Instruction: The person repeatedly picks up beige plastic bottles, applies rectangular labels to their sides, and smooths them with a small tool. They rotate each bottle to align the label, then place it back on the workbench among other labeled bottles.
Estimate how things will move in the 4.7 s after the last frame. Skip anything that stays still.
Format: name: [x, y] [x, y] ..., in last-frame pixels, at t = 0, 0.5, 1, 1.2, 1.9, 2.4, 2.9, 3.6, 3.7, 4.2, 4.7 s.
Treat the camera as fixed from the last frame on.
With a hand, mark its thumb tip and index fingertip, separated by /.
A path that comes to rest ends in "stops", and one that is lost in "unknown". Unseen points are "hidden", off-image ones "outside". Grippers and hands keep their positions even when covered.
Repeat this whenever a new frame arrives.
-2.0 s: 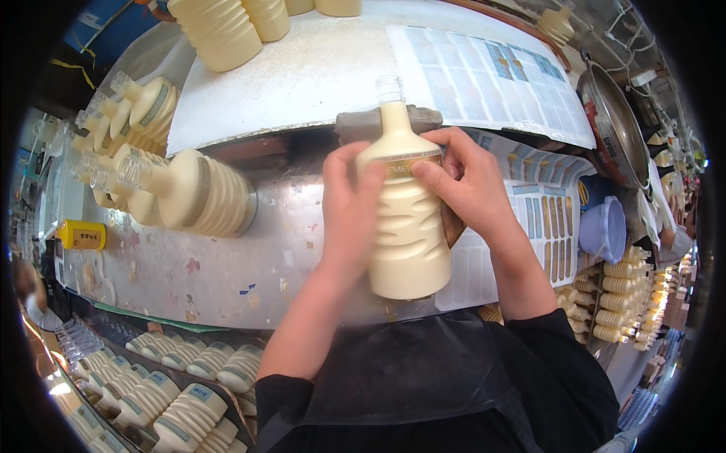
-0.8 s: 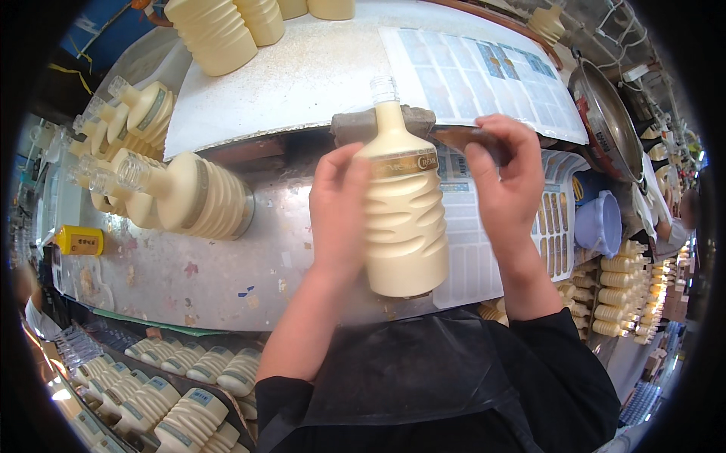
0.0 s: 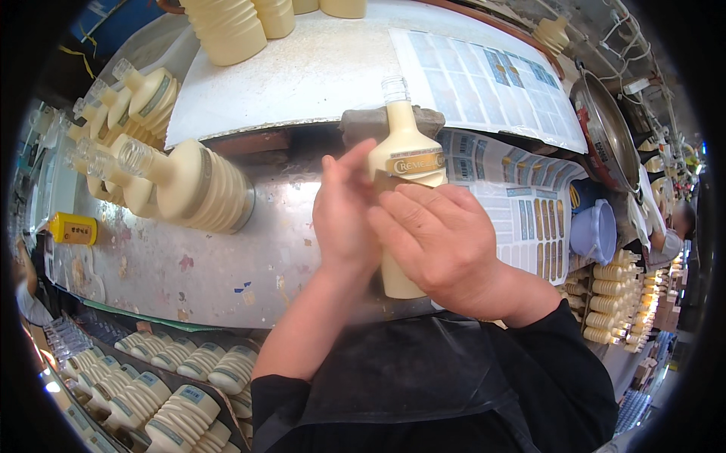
beige ribbed bottle: [408, 198] [406, 205] [397, 208] [400, 203] [383, 205] [401, 207] [404, 204] [400, 200] [397, 201] [395, 199] [401, 201]
flat brown scraper: [391, 183] [435, 165] [416, 120] [431, 130] [441, 122] [403, 101] [383, 103] [439, 125] [439, 123] [396, 96] [379, 100]
left hand: [323, 158]/[371, 143] [359, 150]/[367, 145] [365, 165]/[345, 139] [417, 234]/[375, 163] [387, 232]/[346, 182] [432, 221]/[379, 179] [436, 220]/[364, 177] [399, 226]/[352, 154] [395, 225]/[347, 156] [421, 220]/[349, 166] [410, 218]/[355, 154]
right hand: [400, 232]/[392, 215] [440, 165]/[444, 137] [421, 116]/[430, 91] [440, 121]/[445, 101] [454, 112]/[449, 97] [408, 102]/[407, 82] [384, 107]/[387, 86] [446, 115]/[449, 98] [447, 115]/[450, 97] [400, 103]/[401, 82] [387, 105]/[392, 88]

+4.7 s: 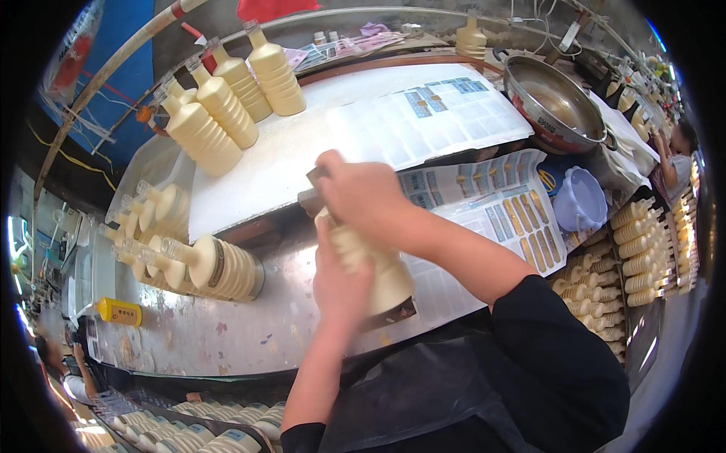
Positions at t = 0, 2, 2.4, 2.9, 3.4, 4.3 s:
flat brown scraper: [320, 179] [447, 248] [444, 277] [441, 307] [431, 309] [429, 307]
blue-green label with gold emblem: hidden [408, 190] [375, 287] [376, 289] [375, 285] [373, 284]
left hand: [369, 257]/[319, 222] [365, 305]/[326, 273] [357, 288]/[329, 264] [359, 291]/[328, 266] [371, 288]/[331, 264] [344, 293]/[328, 267]
right hand: [325, 181]/[327, 166] [424, 218]/[417, 214] [420, 290]/[405, 289] [404, 274]/[401, 257] [390, 284]/[389, 258] [392, 273]/[387, 255]

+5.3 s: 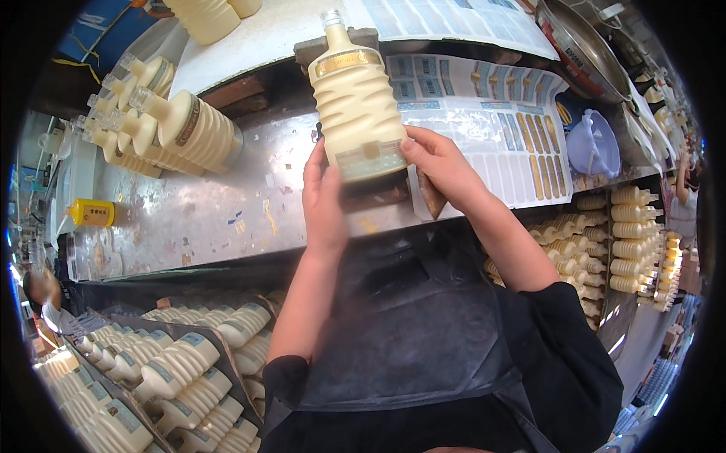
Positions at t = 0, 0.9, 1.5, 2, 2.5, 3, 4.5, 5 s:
flat brown scraper: [431, 193] [438, 184] [433, 216] [423, 205] [423, 204] [433, 223] [440, 211] [430, 199]
blue-green label with gold emblem: [370, 157] [384, 152] [357, 163] [364, 163] [365, 163] [363, 162] [375, 155] [369, 157]
left hand: [341, 166]/[327, 139] [378, 177]/[334, 138] [357, 181]/[327, 145] [333, 163]/[327, 145] [335, 161]/[328, 144] [357, 179]/[317, 143] [375, 174]/[327, 137] [337, 158]/[323, 141]
right hand: [402, 140]/[391, 135] [417, 133]/[403, 143] [413, 161]/[392, 132] [391, 149]/[385, 136] [393, 148]/[385, 137] [415, 172]/[394, 140] [421, 172]/[403, 139] [400, 146]/[391, 134]

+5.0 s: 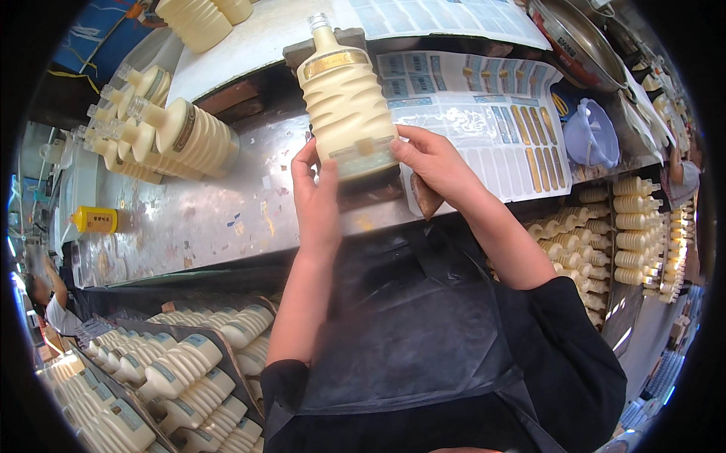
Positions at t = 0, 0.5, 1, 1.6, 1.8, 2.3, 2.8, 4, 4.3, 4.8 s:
flat brown scraper: [425, 195] [421, 199] [416, 137] [395, 155] [391, 155] [412, 150] [373, 151] [347, 189] [341, 198] [408, 158]
right hand: [393, 142]/[384, 132] [386, 151]/[383, 137] [417, 125]/[408, 114] [402, 157]/[397, 137] [405, 151]/[405, 124] [417, 148]/[418, 122] [379, 186]/[364, 173] [357, 220]/[351, 213] [368, 194]/[361, 180] [410, 147]/[414, 128]

